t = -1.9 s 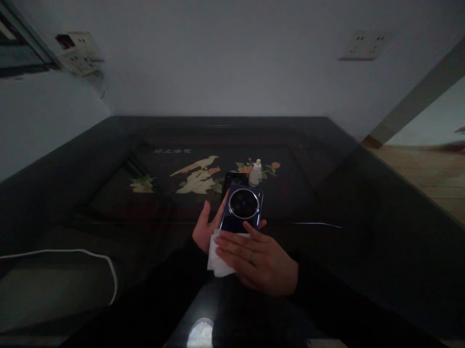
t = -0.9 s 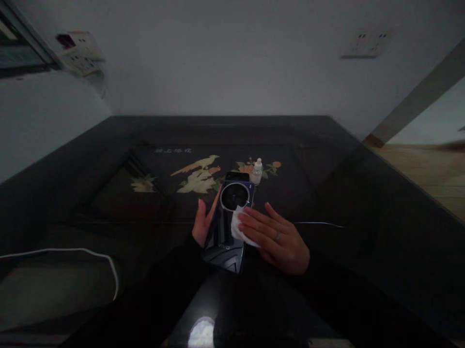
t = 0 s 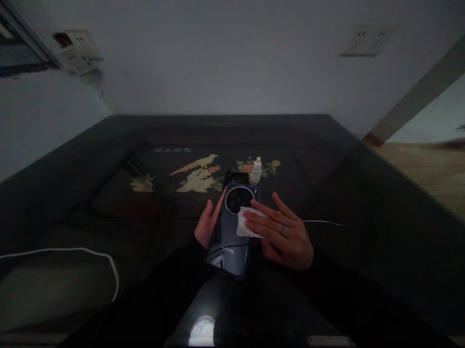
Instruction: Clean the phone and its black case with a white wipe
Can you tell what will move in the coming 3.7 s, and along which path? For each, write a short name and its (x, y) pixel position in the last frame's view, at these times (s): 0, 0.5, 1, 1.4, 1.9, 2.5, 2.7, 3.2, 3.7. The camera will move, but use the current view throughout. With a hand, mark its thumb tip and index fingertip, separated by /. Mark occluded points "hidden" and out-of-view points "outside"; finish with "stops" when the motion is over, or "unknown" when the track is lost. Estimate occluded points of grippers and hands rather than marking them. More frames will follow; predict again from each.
dark blue smartphone: (235, 230) (236, 231) (241, 242) (245, 247) (245, 247) (245, 246) (246, 246) (245, 246) (242, 238)
white wipe: (250, 222) (261, 203) (259, 202) (254, 208) (252, 206) (252, 207) (245, 218) (248, 214) (255, 207)
left hand: (213, 199)/(229, 191) (217, 203)/(230, 191) (228, 212)/(240, 198) (228, 211)/(251, 205) unknown
right hand: (261, 236)/(245, 226) (271, 218)/(257, 204) (271, 214)/(257, 200) (264, 221)/(248, 210) (262, 221)/(248, 209) (263, 222)/(248, 210) (254, 234)/(241, 221) (261, 226)/(247, 215) (269, 220)/(255, 206)

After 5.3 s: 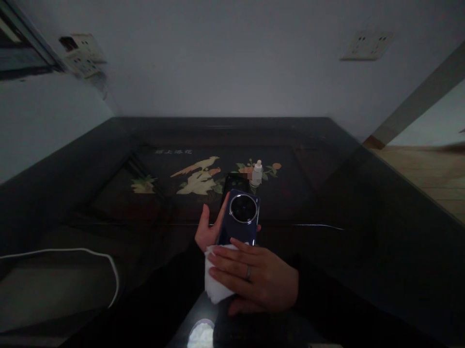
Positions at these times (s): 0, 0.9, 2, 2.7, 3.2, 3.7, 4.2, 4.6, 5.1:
dark blue smartphone: (238, 232) (229, 229) (236, 246) (233, 239) (233, 240) (234, 240) (231, 238) (237, 246) (231, 236)
white wipe: (220, 273) (247, 243) (247, 226) (246, 229) (254, 215) (241, 232) (252, 217) (242, 228) (248, 221)
left hand: (209, 206)/(233, 196) (206, 202)/(228, 195) (216, 213)/(238, 203) (210, 205)/(230, 196) (216, 211)/(235, 200) (217, 208)/(234, 200) (213, 209)/(230, 198) (221, 211)/(239, 203) (213, 207)/(229, 196)
right hand: (230, 310)/(214, 267) (257, 248)/(240, 241) (260, 236)/(243, 221) (256, 243)/(239, 227) (266, 225)/(249, 210) (252, 242)/(235, 229) (266, 227)/(245, 213) (253, 237)/(236, 225) (262, 230)/(243, 218)

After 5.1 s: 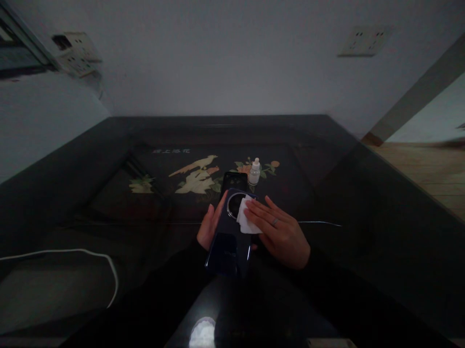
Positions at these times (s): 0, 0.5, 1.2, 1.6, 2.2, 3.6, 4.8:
dark blue smartphone: (232, 232) (236, 234) (235, 235) (235, 235) (234, 235) (228, 228) (220, 215)
white wipe: (249, 217) (253, 218) (252, 215) (254, 221) (262, 212) (260, 194) (260, 194)
left hand: (213, 203)/(229, 192) (219, 204)/(233, 196) (218, 204)/(233, 195) (219, 205)/(232, 195) (219, 204)/(232, 195) (209, 195)/(224, 188) (201, 193)/(218, 189)
right hand: (263, 225)/(243, 213) (261, 225)/(246, 215) (261, 223)/(244, 208) (263, 223)/(245, 219) (272, 213)/(256, 208) (255, 184)/(258, 180) (249, 196)/(246, 197)

